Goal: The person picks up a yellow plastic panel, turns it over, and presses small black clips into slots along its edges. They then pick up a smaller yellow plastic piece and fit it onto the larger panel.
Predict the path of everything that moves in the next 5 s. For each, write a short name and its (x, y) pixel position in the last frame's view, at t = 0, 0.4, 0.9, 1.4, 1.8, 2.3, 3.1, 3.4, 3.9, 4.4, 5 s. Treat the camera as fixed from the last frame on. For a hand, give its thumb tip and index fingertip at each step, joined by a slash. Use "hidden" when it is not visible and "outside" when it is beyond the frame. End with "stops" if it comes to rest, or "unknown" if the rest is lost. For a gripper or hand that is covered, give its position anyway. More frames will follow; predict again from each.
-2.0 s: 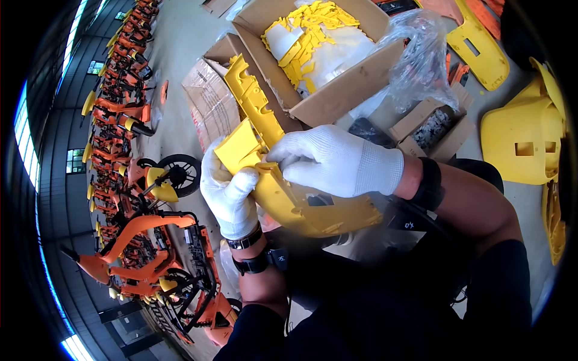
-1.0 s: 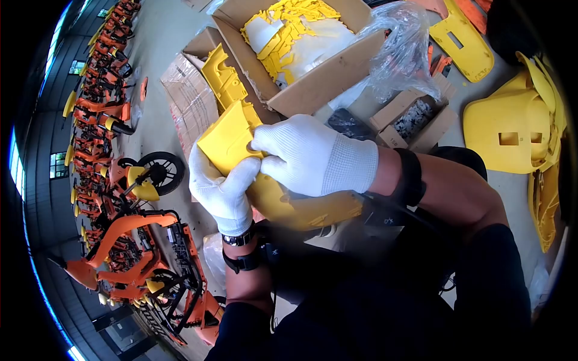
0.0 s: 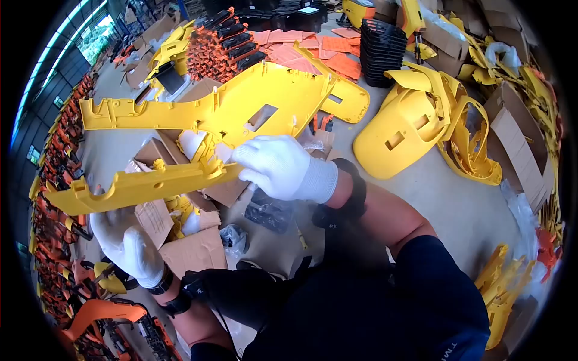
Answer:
yellow plastic panel with two arms: (244, 122) (486, 121) (526, 284) (526, 284) (526, 284) hidden hidden hidden hidden hidden hidden
yellow plastic panel with two arms: (396, 134) (396, 134) (396, 134) (396, 134) (399, 139) (402, 148) (273, 127) (215, 164) (185, 172) (210, 156) (227, 191)
left hand: (128, 230)/(96, 193) (226, 213)/(223, 205) (232, 212)/(229, 207) (234, 226)/(230, 222) (236, 236)/(232, 232) (241, 226)/(235, 220) (211, 211)/(220, 198) (203, 219)/(189, 206) (184, 226)/(167, 215) (194, 208)/(193, 206) (188, 203)/(179, 199)
right hand: (245, 176)/(235, 157) (485, 138)/(491, 129) (498, 233)/(502, 229) (414, 213)/(417, 205) (403, 138)/(412, 127) (413, 152)/(416, 149) (289, 104)/(282, 94) (274, 115)/(264, 111) (242, 141)/(239, 136) (257, 119)/(256, 116) (253, 127)/(251, 125)

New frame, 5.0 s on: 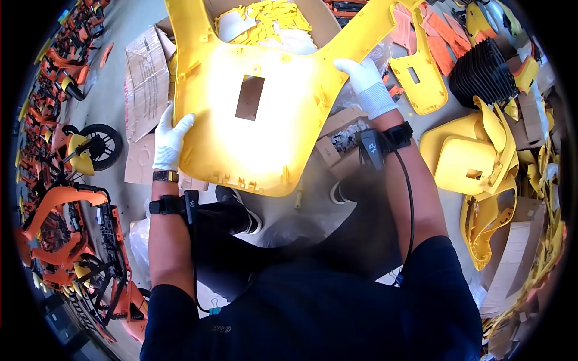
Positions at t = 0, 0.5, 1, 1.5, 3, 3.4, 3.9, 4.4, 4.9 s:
yellow plastic panel with two arms: (248, 113) (219, 117) (222, 128) (220, 120) (241, 115) (242, 113) (238, 117) (241, 112) (248, 109)
small black clip: hidden hidden hidden hidden hidden (319, 72) (327, 87) (327, 70) (331, 62)
left hand: (189, 114)/(181, 102) (157, 118)/(164, 115) (157, 115)/(164, 117) (161, 113)/(168, 113) (178, 115)/(187, 115) (177, 115)/(186, 112) (185, 128)/(188, 115) (185, 132)/(187, 114) (190, 134)/(194, 115)
right hand: (336, 61)/(332, 55) (356, 127)/(353, 126) (343, 149)/(341, 146) (348, 150)/(346, 146) (323, 78)/(321, 71) (317, 79)/(319, 74) (324, 95)/(328, 86) (321, 75)/(327, 67) (330, 62)/(334, 58)

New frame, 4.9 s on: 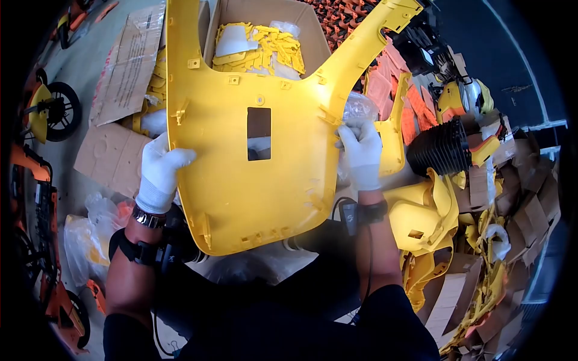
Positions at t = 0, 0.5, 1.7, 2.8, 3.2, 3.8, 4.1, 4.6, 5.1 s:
yellow plastic panel with two arms: (256, 149) (257, 152) (238, 146) (226, 120) (223, 117) stops
left hand: (188, 155)/(197, 133) (184, 159)/(196, 133) (177, 136)/(184, 128) (158, 125)/(165, 118) (155, 126)/(161, 118) (154, 124)/(160, 118) (155, 125)/(161, 119) (156, 125)/(162, 117) (160, 127)/(165, 115)
right hand: (342, 128)/(344, 124) (353, 127)/(345, 116) (298, 175)/(298, 172) (327, 142)/(321, 140) (330, 133)/(323, 131) (326, 134)/(321, 133) (326, 133)/(322, 133) (326, 134)/(321, 134) (321, 137)/(319, 133)

